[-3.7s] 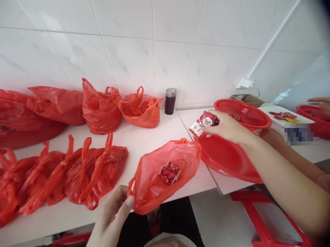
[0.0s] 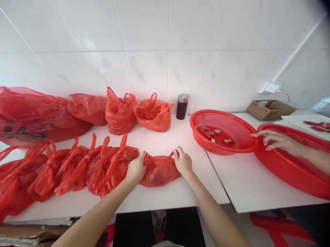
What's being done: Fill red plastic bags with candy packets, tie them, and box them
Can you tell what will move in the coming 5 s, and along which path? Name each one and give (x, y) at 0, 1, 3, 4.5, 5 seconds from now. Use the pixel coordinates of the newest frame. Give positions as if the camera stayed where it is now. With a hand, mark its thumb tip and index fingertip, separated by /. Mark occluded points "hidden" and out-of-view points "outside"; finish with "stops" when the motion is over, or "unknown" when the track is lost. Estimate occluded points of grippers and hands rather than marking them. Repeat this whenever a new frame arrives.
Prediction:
red plastic bag: (159, 171) (164, 165) (141, 161) stops
tied red plastic bag: (119, 168) (119, 168) (123, 180) outside outside
left hand: (141, 163)/(147, 160) (141, 168)/(144, 169) (132, 169)/(133, 167) outside outside
right hand: (175, 151)/(174, 154) (188, 147)/(185, 150) unknown

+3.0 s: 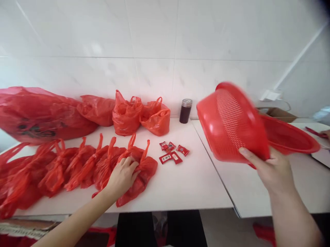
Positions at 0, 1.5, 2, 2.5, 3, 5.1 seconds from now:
red plastic bag: (147, 167) (147, 167) (147, 167) (147, 167) (142, 161) hidden
tied red plastic bag: (130, 178) outside outside outside hidden hidden
left hand: (138, 169)/(138, 167) outside outside outside (132, 160)/(127, 161) outside

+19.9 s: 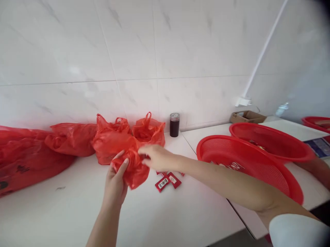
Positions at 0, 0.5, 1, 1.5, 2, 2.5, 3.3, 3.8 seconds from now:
batch of red candy packets: (168, 178) (168, 178) (168, 178) (163, 176) (139, 176) (142, 185) stops
large red plastic basket: (247, 168) (247, 168) (237, 168) (211, 141) (192, 138) (217, 135) (242, 177) (242, 177)
red and yellow candy packets: (229, 166) (229, 166) (225, 172) (209, 156) (193, 153) (179, 166) stops
red plastic bag: (132, 167) (138, 220) (169, 197) (185, 185) (159, 187) (168, 192) (165, 222) outside
left hand: (126, 155)/(123, 147) (124, 212)/(122, 202) unknown
right hand: (145, 159)/(142, 158) (182, 190)/(179, 188) (266, 199)/(261, 198) (229, 161)/(240, 147) (216, 163)/(225, 142) (233, 163)/(249, 146) (186, 228)/(181, 219) (183, 214)/(165, 202)

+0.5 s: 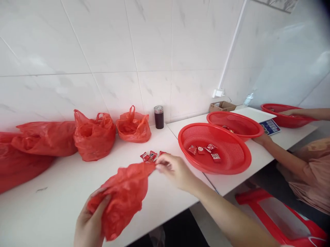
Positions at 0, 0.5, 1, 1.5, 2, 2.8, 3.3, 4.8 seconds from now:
batch of red candy packets: (151, 157) (151, 157) (147, 162) (125, 165) (126, 170) (126, 170) (126, 170) (136, 166)
large red plastic basket: (214, 149) (209, 148) (188, 128) (171, 126) (190, 121) (206, 150) stops
red and yellow candy packets: (205, 152) (200, 152) (188, 142) (174, 141) (163, 153) stops
red plastic bag: (123, 196) (152, 177) (168, 168) (145, 173) (153, 175) (148, 195) (135, 221) (90, 222)
right hand: (159, 165)/(157, 165) (225, 166)/(223, 166) (201, 142)/(210, 130) (191, 145)/(197, 127) (203, 143)/(214, 128) (163, 193)/(160, 189) (164, 187)/(149, 181) (135, 165)/(132, 165)

